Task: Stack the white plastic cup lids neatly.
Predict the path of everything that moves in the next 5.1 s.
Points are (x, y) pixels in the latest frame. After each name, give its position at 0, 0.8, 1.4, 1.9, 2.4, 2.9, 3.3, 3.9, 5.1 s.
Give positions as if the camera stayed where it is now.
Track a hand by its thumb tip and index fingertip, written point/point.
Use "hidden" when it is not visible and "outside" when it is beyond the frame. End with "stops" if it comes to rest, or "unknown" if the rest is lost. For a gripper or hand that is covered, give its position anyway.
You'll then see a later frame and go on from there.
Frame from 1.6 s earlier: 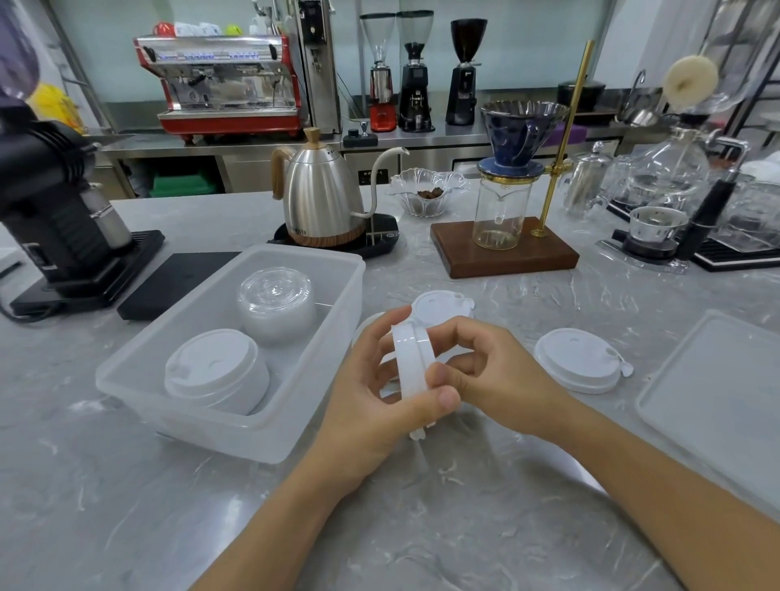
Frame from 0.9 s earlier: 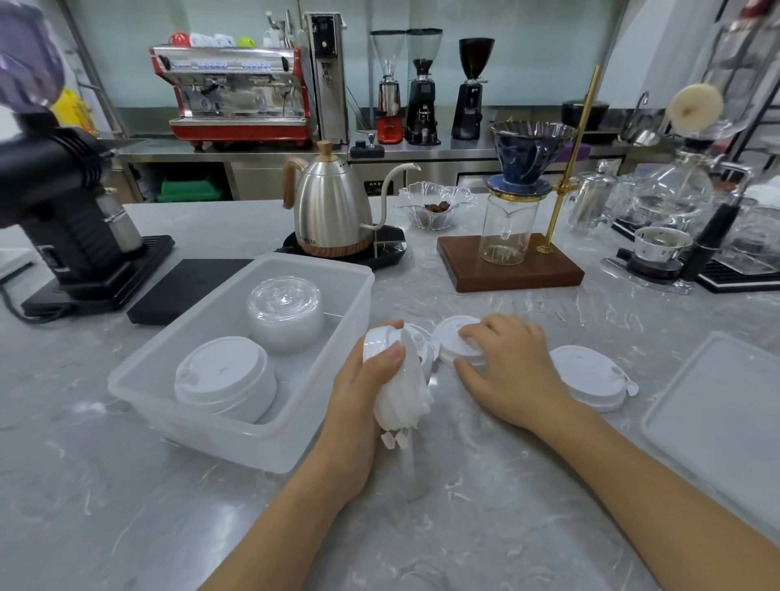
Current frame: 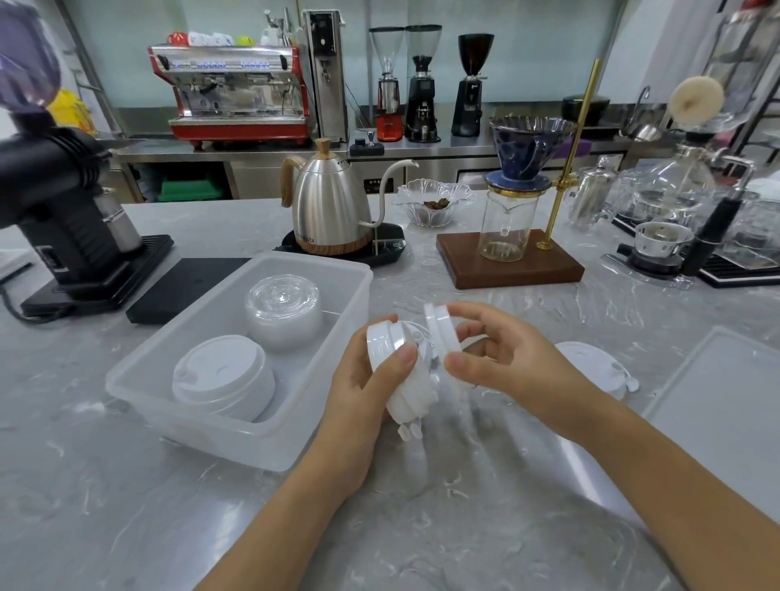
stack of white cup lids: (400, 375) (414, 383) (415, 386) (390, 372) (394, 377) (396, 377) (397, 377) (394, 377) (385, 372)
white plastic cup lid: (444, 345) (431, 374) (432, 378) hidden hidden hidden hidden hidden hidden
white plastic cup lid: (416, 341) (416, 341) (416, 341) (416, 341) (413, 343) (414, 345) (415, 345) (426, 355) (410, 354)
left hand: (411, 347)/(404, 323) (445, 398)/(413, 328) (451, 393)/(415, 325) (414, 367)/(393, 316) (419, 373)/(396, 324) (420, 374)/(399, 322) (422, 374)/(399, 321) (418, 369)/(399, 318) (404, 353)/(387, 311)
right hand: (445, 362)/(435, 308) (423, 401)/(414, 352) (427, 387)/(415, 360) (459, 324)/(418, 340) (419, 382)/(412, 326) (410, 386)/(399, 345) (417, 382)/(406, 344) (414, 387)/(416, 340) (415, 363)/(412, 328)

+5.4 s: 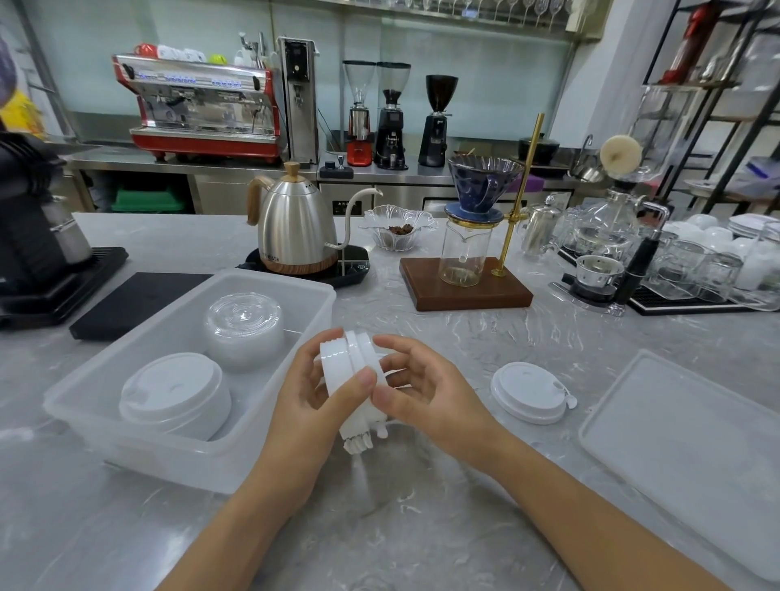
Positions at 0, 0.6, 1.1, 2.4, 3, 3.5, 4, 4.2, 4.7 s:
stack of white cup lids: (349, 390) (350, 396) (348, 399) (332, 392) (345, 404) stops
white plastic cup lid: (368, 377) (368, 391) (364, 395) (385, 378) (366, 402) (369, 401) (368, 400) (365, 398) hidden
left hand: (368, 375)/(350, 332) (369, 380)/(357, 341) (368, 380)/(360, 346) (344, 356)/(344, 339) (362, 373)/(362, 353) (369, 384)/(364, 353) (373, 388)/(365, 356) (362, 368)/(368, 363) (354, 368)/(383, 376)
right hand: (371, 388)/(372, 340) (359, 429)/(364, 352) (355, 428)/(361, 361) (390, 366)/(385, 329) (369, 413)/(366, 349) (365, 423)/(368, 360) (366, 412)/(367, 360) (369, 389)/(360, 357) (470, 391)/(470, 336)

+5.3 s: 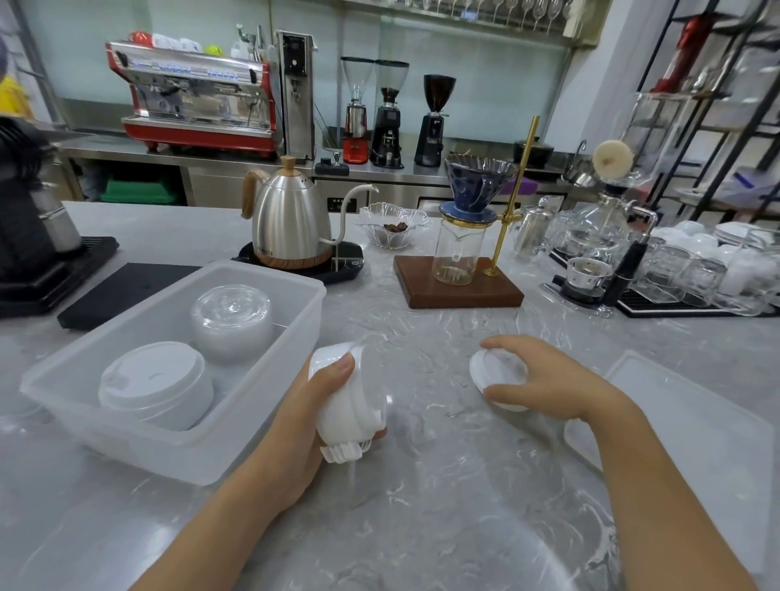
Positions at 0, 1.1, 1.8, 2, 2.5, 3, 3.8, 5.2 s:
stack of white cup lids: (349, 398) (348, 397) (351, 399) (349, 397) (352, 393) (350, 396) (355, 402) (373, 391)
white plastic cup lid: (501, 377) (388, 382) (388, 386) (385, 384) (387, 377) (383, 381) (383, 392) hidden
left hand: (357, 363)/(386, 385) (360, 365)/(365, 352) (362, 368)/(366, 359) (367, 369)/(366, 355) (370, 375)/(361, 345) (365, 367)/(364, 347) (371, 378)/(369, 354) (375, 395)/(367, 349)
right hand: (483, 390)/(477, 339) (367, 404)/(374, 346) (362, 402)/(372, 344) (362, 408)/(370, 343) (368, 386)/(374, 342) (366, 399)/(370, 344) (374, 382)/(376, 370) (384, 364)/(349, 380)

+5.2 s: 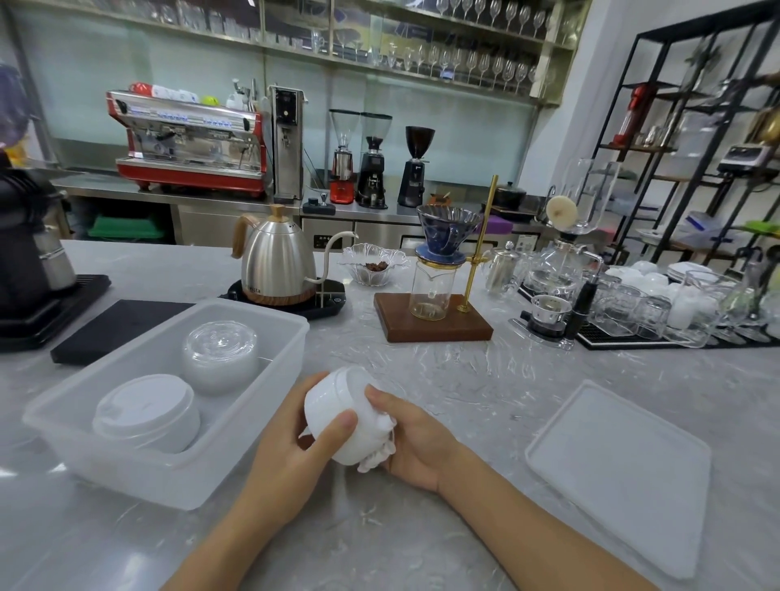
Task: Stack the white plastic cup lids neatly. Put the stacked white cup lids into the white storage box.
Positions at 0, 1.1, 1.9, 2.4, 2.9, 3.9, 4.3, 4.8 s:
stack of white cup lids: (349, 416) (304, 384) (258, 339) (250, 328) (297, 329) (366, 325) (338, 348) (323, 359)
translucent white storage box: (174, 402) (174, 402) (174, 402) (184, 402) (262, 438) (303, 457) stops
stack of white cup lids: (146, 414) (146, 414) (146, 414) (146, 414) (146, 414) (275, 478) (277, 481) (280, 482)
left hand: (349, 418)/(344, 378) (302, 358)/(307, 354) (235, 295)/(271, 303) (213, 442)/(210, 446) (357, 476)/(333, 486) (327, 448)/(320, 429) (336, 493)/(324, 482) (341, 481)/(321, 482)
right hand: (358, 391)/(328, 407) (303, 383)/(311, 343) (228, 398)/(250, 292) (222, 378)/(248, 287) (277, 379)/(296, 294) (346, 369)/(359, 292) (312, 380)/(326, 330) (302, 397)/(316, 324)

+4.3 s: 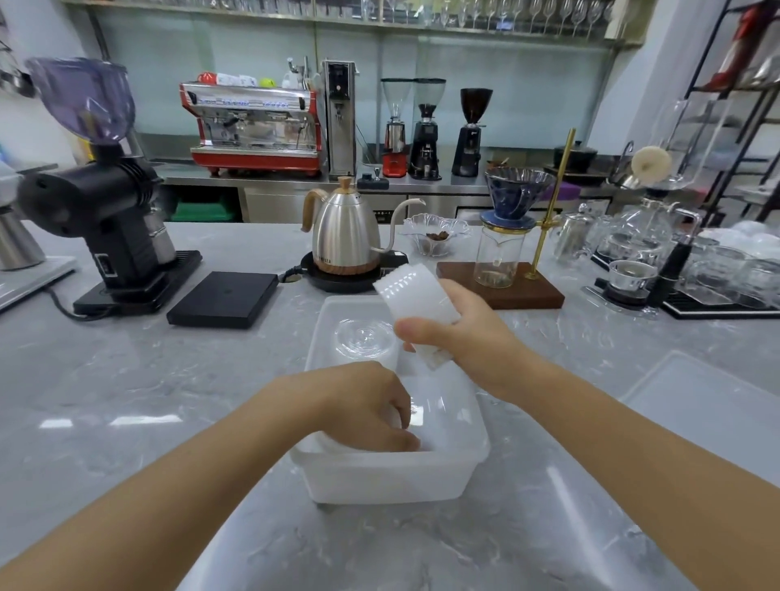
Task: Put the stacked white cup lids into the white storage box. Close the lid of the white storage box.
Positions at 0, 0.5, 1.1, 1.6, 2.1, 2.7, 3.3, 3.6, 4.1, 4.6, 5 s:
stack of white cup lids: (418, 307) (404, 318) (403, 375) (400, 383) (403, 389) (407, 395) stops
left hand: (418, 441)/(404, 433) (423, 430)/(401, 432) (406, 426)/(361, 396) (399, 431)/(356, 412) (407, 434)/(345, 422) (396, 439)/(347, 418) (373, 411)/(369, 335) (368, 417)/(356, 354) (371, 409)/(374, 330) (526, 343)/(518, 305) (658, 416)/(630, 371)
right hand: (398, 335)/(403, 292) (387, 351)/(394, 286) (425, 417)/(383, 352) (419, 429)/(390, 355) (406, 448)/(409, 362) (419, 419)/(395, 363) (420, 404)/(395, 360) (421, 409)/(406, 375) (420, 406)/(403, 359) (576, 355)/(566, 319) outside

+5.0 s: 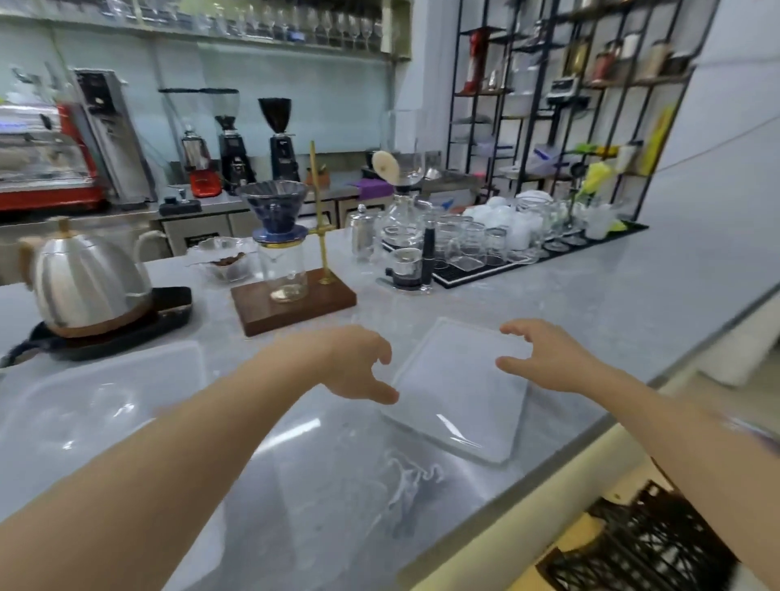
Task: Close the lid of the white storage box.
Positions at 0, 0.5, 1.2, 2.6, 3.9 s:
flat white storage box lid: (461, 385) (457, 380) (445, 371) (5, 230) (87, 430)
left hand: (401, 389)/(388, 352) (444, 391)/(396, 359) (428, 387)/(394, 351) outside outside/(15, 375)
right hand: (497, 365)/(503, 334) (468, 363)/(521, 344) (456, 347)/(501, 321) (131, 208)/(112, 189) (111, 396)/(164, 313)

